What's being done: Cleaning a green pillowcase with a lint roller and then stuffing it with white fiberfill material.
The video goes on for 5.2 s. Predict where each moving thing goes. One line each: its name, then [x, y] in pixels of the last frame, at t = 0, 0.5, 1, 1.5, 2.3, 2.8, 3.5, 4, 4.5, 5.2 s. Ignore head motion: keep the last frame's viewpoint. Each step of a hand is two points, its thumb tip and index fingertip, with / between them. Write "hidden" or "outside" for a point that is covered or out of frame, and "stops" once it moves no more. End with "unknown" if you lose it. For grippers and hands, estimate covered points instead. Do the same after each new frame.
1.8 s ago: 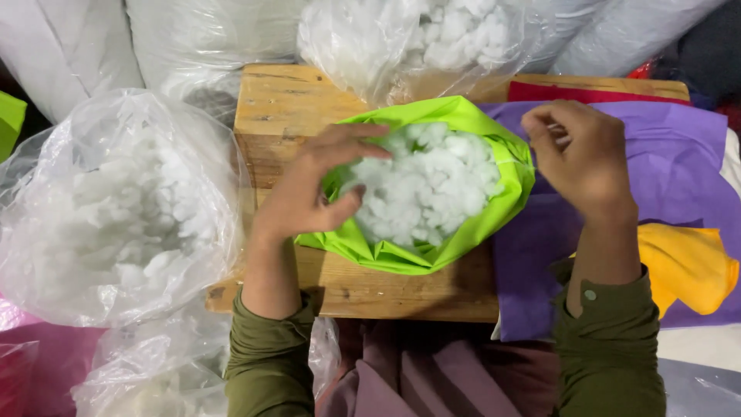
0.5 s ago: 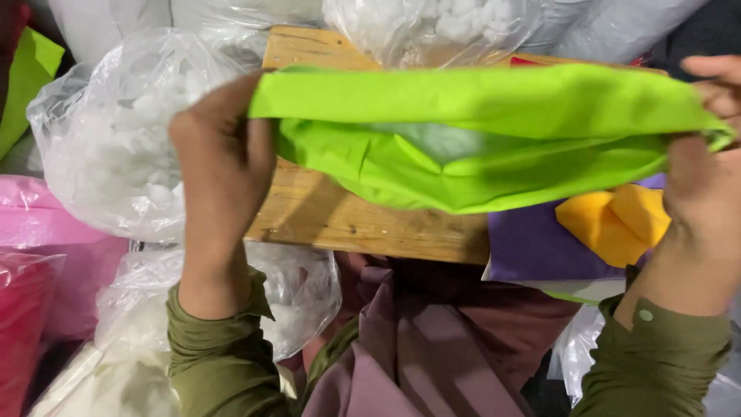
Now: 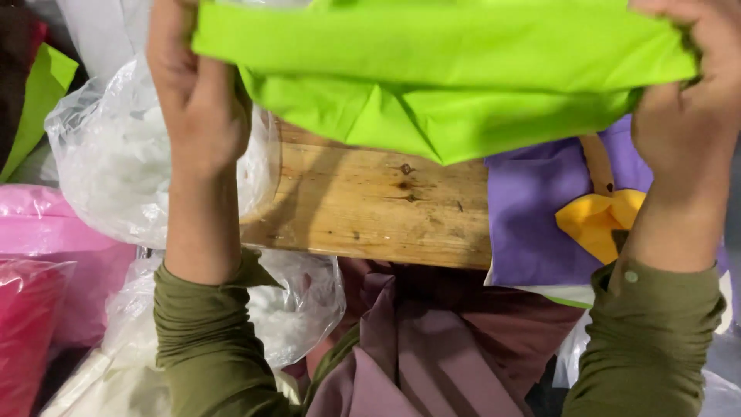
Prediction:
lime green stuffed pillowcase: [446, 72] [424, 150] [419, 152] [420, 148] [424, 145] [432, 149] [424, 142] [419, 155] [421, 154] [416, 143]
left hand: [237, 35]/[249, 19] [340, 232]/[352, 190] [429, 141]/[426, 101] [423, 138]/[413, 92] [370, 87]/[343, 64] [414, 114]/[399, 79] [380, 94]/[354, 62] [429, 128]/[398, 89] [429, 121]/[396, 79] [414, 179]/[408, 81]
right hand: [668, 74]/[646, 24] [524, 212]/[511, 173] [431, 124]/[434, 91] [444, 122]/[445, 89] [487, 90]/[509, 67] [414, 136]/[423, 97] [489, 85]/[520, 66] [434, 116]/[471, 74] [437, 124]/[458, 77] [454, 183]/[485, 135]

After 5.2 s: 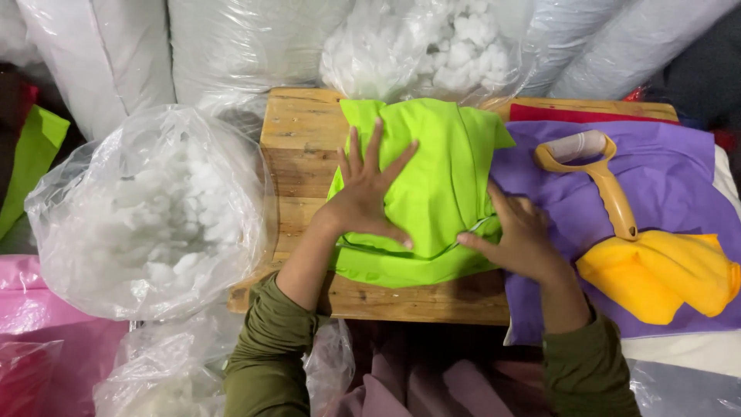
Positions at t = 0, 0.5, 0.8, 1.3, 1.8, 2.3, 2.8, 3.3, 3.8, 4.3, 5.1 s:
lime green stuffed pillowcase: [419, 191] [537, 152] [450, 184] [429, 199] [435, 221] [433, 213] [432, 209] [430, 200] [432, 203] [432, 203] [491, 157]
left hand: [420, 234]/[406, 132] [417, 230]/[412, 145] [274, 108]/[277, 97] [423, 187]/[412, 141] [404, 157]/[391, 125] [399, 154]/[383, 125] [400, 149]/[390, 116] [432, 184]/[426, 141] [394, 175]/[401, 146] [374, 249]/[385, 236] [311, 102]/[318, 60]
right hand: [462, 232]/[491, 177] [600, 107]/[644, 51] [373, 218]/[320, 208] [417, 193]/[411, 158] [422, 189]/[452, 128] [442, 170]/[461, 128] [423, 200]/[428, 152] [426, 181]/[420, 153] [476, 192]/[475, 167] [531, 264]/[512, 249] [685, 113]/[660, 88]

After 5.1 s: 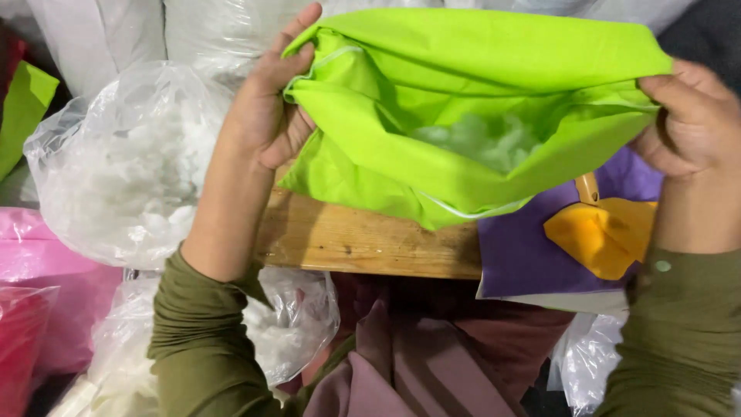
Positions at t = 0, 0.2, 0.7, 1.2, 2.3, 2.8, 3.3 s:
lime green stuffed pillowcase: [469, 116] [450, 126] [418, 124] [431, 156] [433, 162] stops
left hand: [308, 53]/[315, 15] [299, 65]/[299, 35] [292, 93]/[258, 43] [320, 129]/[317, 99] [387, 178]/[389, 174] [399, 171]/[402, 163] [411, 196]/[425, 149]
right hand: [637, 83]/[619, 61] [616, 107]/[608, 91] [552, 116]/[537, 109] [544, 119]/[531, 119] [460, 174]/[455, 125] [462, 156]/[461, 147] [432, 188]/[422, 140]

